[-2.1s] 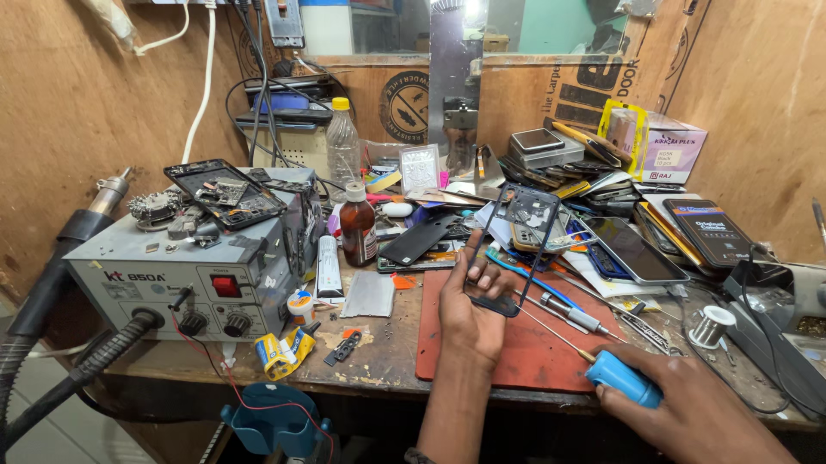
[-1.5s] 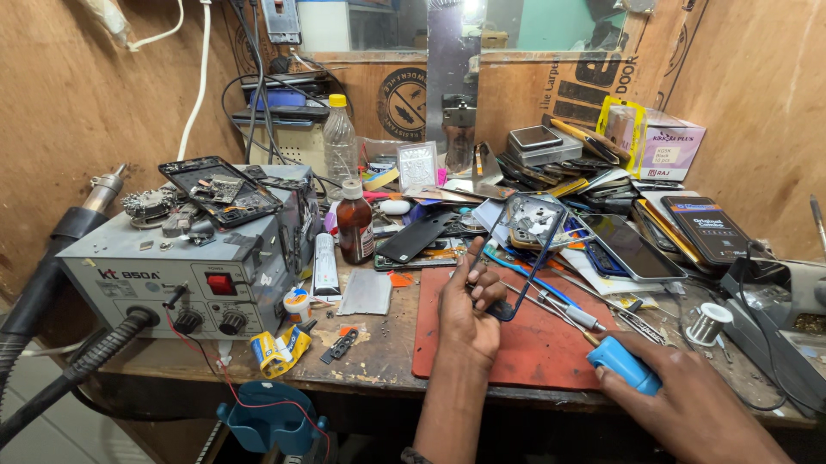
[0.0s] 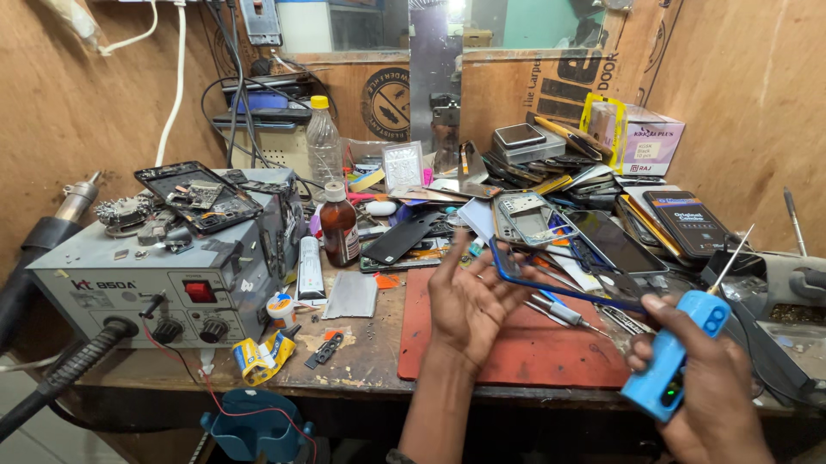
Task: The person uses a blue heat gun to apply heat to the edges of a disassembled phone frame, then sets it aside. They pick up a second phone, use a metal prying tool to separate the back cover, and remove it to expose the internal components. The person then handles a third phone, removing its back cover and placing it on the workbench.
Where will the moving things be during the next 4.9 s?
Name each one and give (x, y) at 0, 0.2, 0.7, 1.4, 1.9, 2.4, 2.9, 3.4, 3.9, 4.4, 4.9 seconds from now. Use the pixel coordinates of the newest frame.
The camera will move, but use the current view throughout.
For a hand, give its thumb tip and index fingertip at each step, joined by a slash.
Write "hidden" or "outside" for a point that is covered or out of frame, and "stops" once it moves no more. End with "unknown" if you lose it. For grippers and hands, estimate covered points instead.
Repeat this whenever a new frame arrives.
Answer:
blue handheld tool with thin metal tip: (675, 353) (636, 367) (652, 374) (605, 369) (598, 396) (597, 395) (578, 357) (537, 326) (536, 339) (532, 342) (526, 340)
dark blue hollow phone frame: (568, 284) (542, 271) (512, 287) (496, 290) (482, 285) (484, 287) (468, 277) (442, 255) (445, 257) stops
left hand: (457, 239)/(509, 246) (451, 239)/(507, 219) (416, 239)/(508, 240) (407, 238)/(503, 224) (392, 241)/(485, 218) (390, 241)/(486, 219) (382, 244)/(462, 217) (359, 226)/(436, 205) (366, 215)/(443, 199) (368, 216)/(445, 201) (371, 216)/(452, 203)
right hand: (655, 308)/(664, 305) (604, 320)/(620, 317) (670, 318)/(597, 319) (585, 367)/(585, 345) (582, 413)/(592, 374) (579, 408)/(592, 375) (563, 377)/(567, 351) (517, 342)/(521, 300) (512, 357)/(519, 312) (513, 357)/(524, 336) (505, 351)/(514, 325)

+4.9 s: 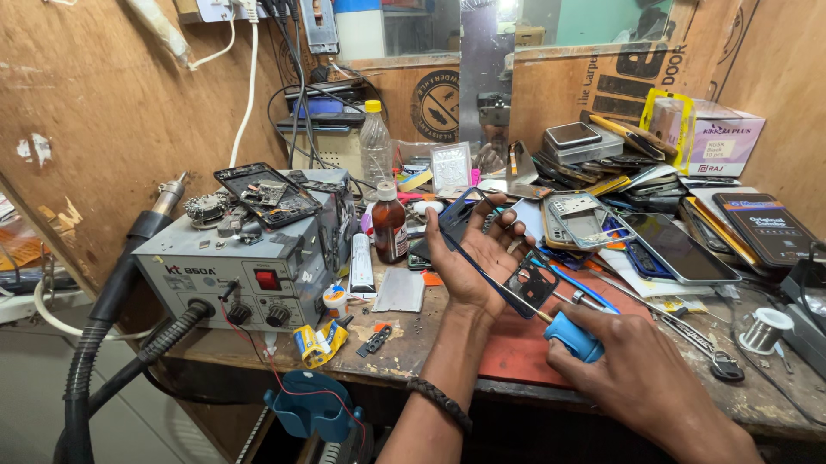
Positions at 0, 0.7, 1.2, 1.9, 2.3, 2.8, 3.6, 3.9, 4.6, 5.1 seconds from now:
blue handheld tool with thin metal tip: (573, 336) (567, 336) (564, 331) (565, 321) (569, 319) (577, 314) (577, 312) (583, 312) (594, 306) (587, 319)
dark blue hollow phone frame: (497, 251) (505, 257) (515, 258) (527, 260) (532, 261) (536, 266) (537, 266) (539, 268) (538, 268) (531, 265)
left hand: (422, 210)/(500, 199) (434, 211)/(513, 203) (450, 209)/(534, 205) (477, 207)/(563, 217) (469, 205)/(571, 215) (480, 205)/(575, 214) (481, 204)/(576, 213) (484, 203)/(579, 217) (482, 207)/(579, 213) (467, 207)/(563, 209)
right hand: (551, 346)/(561, 321) (539, 345)/(556, 317) (538, 336)/(555, 310) (537, 323)/(556, 282) (541, 320)/(557, 280) (547, 313)/(576, 280) (546, 311)/(566, 281) (558, 314)/(574, 285) (566, 301)/(589, 280) (562, 316)/(580, 276)

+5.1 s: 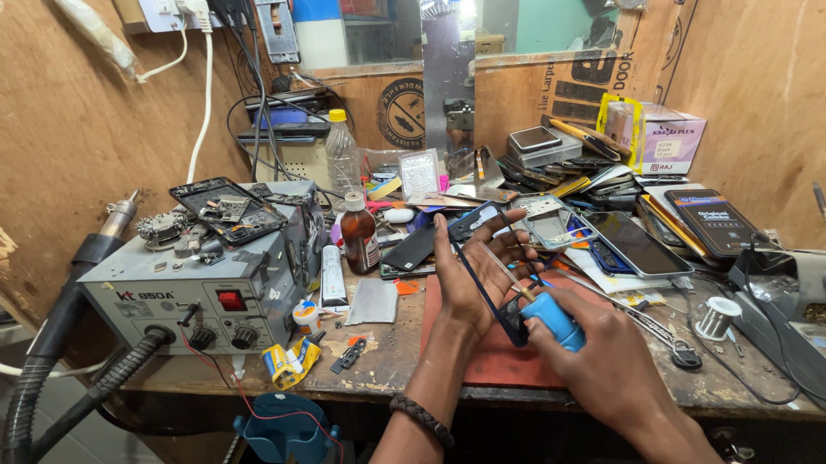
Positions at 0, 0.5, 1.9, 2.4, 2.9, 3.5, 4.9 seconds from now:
blue handheld tool with thin metal tip: (552, 322) (545, 329) (545, 342) stops
left hand: (431, 217)/(525, 214) (434, 215)/(526, 219) (415, 229)/(494, 220) (419, 226)/(496, 219) (421, 226)/(497, 220) (419, 228)/(496, 219) (424, 225)/(503, 222)
right hand: (528, 321)/(543, 279) (523, 337)/(538, 293) (519, 352)/(538, 309) stops

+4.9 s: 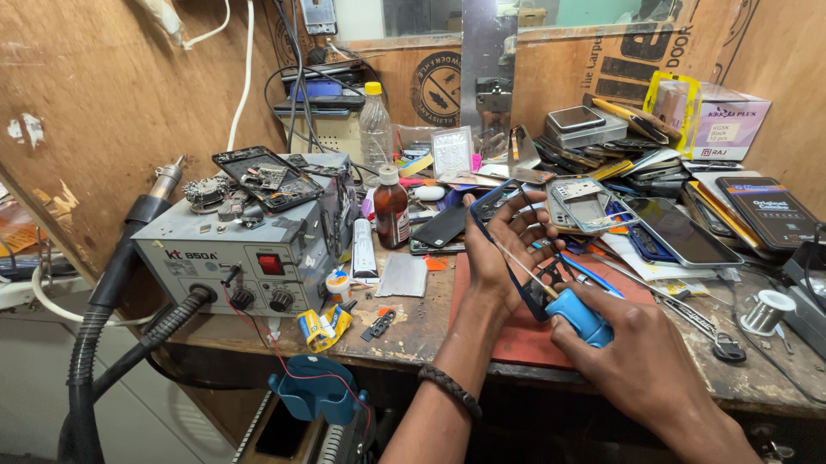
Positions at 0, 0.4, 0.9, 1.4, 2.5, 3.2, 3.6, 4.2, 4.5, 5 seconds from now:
blue handheld tool with thin metal tip: (580, 318) (603, 301) (654, 322) (653, 323) (648, 325) (653, 321) (650, 320) (646, 323) (642, 327) (639, 325)
dark blue hollow phone frame: (520, 246) (518, 253) (586, 243) (589, 246) (581, 257) (586, 264) (560, 251) (523, 248) (474, 229) (442, 250)
left hand: (460, 197)/(541, 198) (432, 203)/(524, 189) (529, 206)/(536, 214) (543, 219)/(548, 222) (537, 226)/(531, 235) (535, 227)/(515, 224) (536, 218)/(525, 208) (498, 218)/(505, 229) (461, 212)/(465, 226) (459, 241)/(466, 241)
right hand: (549, 323)/(571, 283) (577, 296)/(592, 271) (612, 284)/(622, 291) (608, 286)/(620, 297) (597, 293)/(615, 296) (602, 289)/(618, 299) (606, 287)/(612, 290) (646, 280)/(601, 280) (643, 282)/(596, 284) (635, 282)/(600, 292)

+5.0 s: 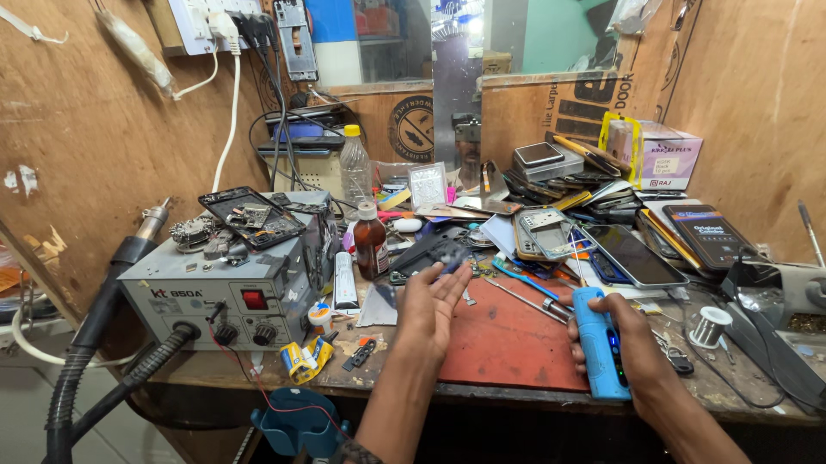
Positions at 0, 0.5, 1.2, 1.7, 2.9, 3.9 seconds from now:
blue handheld tool with thin metal tip: (599, 342) (579, 345) (503, 288) (491, 296) (586, 255) (665, 247)
glossy purple smartphone: hidden hidden hidden hidden (452, 358) (486, 302)
right hand: (594, 302)/(565, 313) (563, 327)/(549, 332) (484, 291)/(518, 279) (482, 310)/(500, 293) (588, 272)/(611, 243) (574, 272)/(576, 268)

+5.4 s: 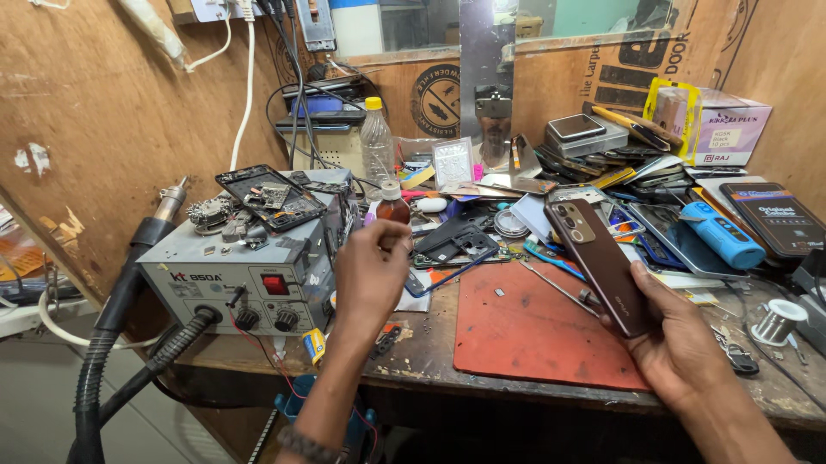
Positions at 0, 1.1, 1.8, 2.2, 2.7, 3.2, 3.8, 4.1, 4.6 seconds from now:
dark blue hollow phone frame: (449, 263) (449, 263) (449, 263) (472, 245) (491, 230) (492, 219) (492, 208) hidden hidden
glossy purple smartphone: (601, 267) (575, 291) (549, 319) (544, 320) (550, 322) (542, 320) stops
black phone back cover: (445, 235) (445, 235) (445, 235) hidden hidden hidden (485, 203) hidden hidden
left hand: (402, 241)/(404, 231) (428, 295)/(404, 273) (418, 271)/(410, 264) (488, 280)/(497, 241) (468, 260)/(467, 237) (456, 255)/(463, 247) (451, 218)/(457, 215) (453, 234)/(458, 234) (473, 252)/(485, 238)
right hand: (639, 267)/(614, 263) (620, 278)/(597, 275) (580, 314)/(563, 296) (565, 320)/(557, 295) (581, 310)/(588, 296) (546, 335)/(570, 292) (533, 344)/(558, 290) (532, 346)/(555, 288) (527, 348)/(550, 295)

